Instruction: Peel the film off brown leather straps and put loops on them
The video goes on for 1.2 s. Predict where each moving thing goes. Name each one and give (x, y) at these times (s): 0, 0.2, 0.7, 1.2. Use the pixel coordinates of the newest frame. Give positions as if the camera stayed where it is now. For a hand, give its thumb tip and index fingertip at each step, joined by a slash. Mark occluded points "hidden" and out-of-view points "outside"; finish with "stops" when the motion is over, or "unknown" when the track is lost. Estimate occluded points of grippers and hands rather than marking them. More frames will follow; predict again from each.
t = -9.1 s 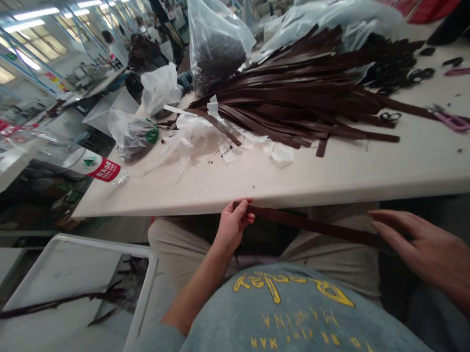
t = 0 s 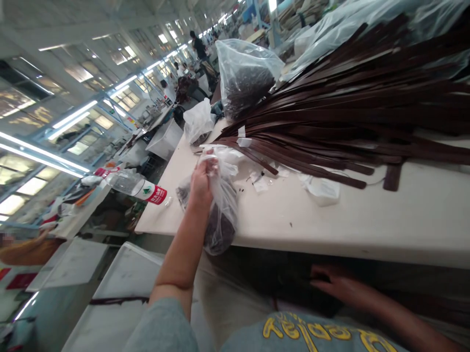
brown leather strap: hidden hidden (258, 239) (237, 221)
left hand: (210, 154)/(211, 152) (214, 160)/(215, 156) (206, 181)/(210, 158) (196, 191)/(198, 177)
right hand: (313, 282)/(309, 284) (313, 283)/(309, 284) (264, 246)/(266, 251) (233, 226)/(239, 229)

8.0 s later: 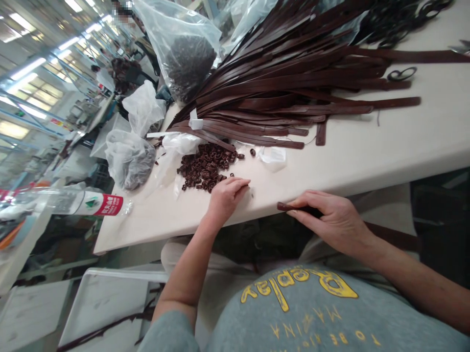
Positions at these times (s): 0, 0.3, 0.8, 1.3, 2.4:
brown leather strap: (378, 233) (363, 219) (358, 241) (265, 235) (277, 249)
small brown loop: (248, 185) (262, 198) (263, 219) hidden hidden
left hand: (249, 187)/(252, 184) (256, 196)/(259, 193) (268, 226)/(266, 215) (254, 234)/(256, 228) (257, 247)/(256, 238)
right hand: (290, 210)/(283, 208) (276, 200)/(272, 203) (269, 221)/(268, 223) (267, 241)/(279, 245) (284, 254)/(287, 252)

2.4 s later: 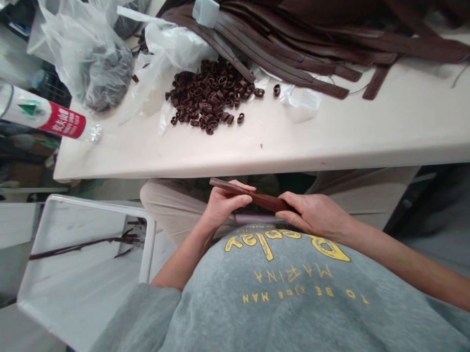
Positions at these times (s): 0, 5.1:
brown leather strap: (272, 203) (285, 205)
left hand: (255, 198)/(254, 190) (148, 158)/(148, 169)
right hand: (276, 209)/(277, 208) (266, 189)/(262, 200)

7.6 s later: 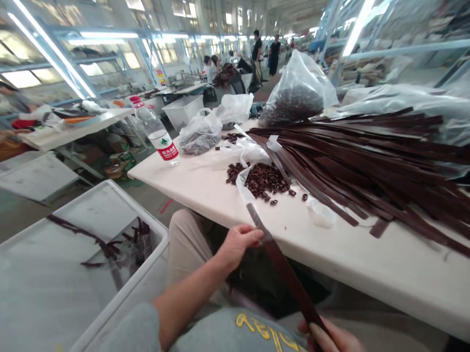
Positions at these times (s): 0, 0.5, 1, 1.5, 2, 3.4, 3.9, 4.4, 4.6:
brown leather strap: (301, 293) (294, 284) (293, 267) (292, 276) (292, 284) (305, 304) (296, 293) (296, 288) (292, 281)
translucent plastic film sleeve: (248, 198) (268, 226) (266, 211) (269, 235) (269, 249) hidden hidden hidden outside
left hand: (267, 234)/(266, 239) (280, 237)/(284, 241) (289, 246)/(291, 246) (283, 250)/(286, 244) (278, 253)/(278, 237) (242, 228)/(244, 229) (275, 260)/(275, 251) (276, 270)/(275, 265) (281, 270)/(278, 267)

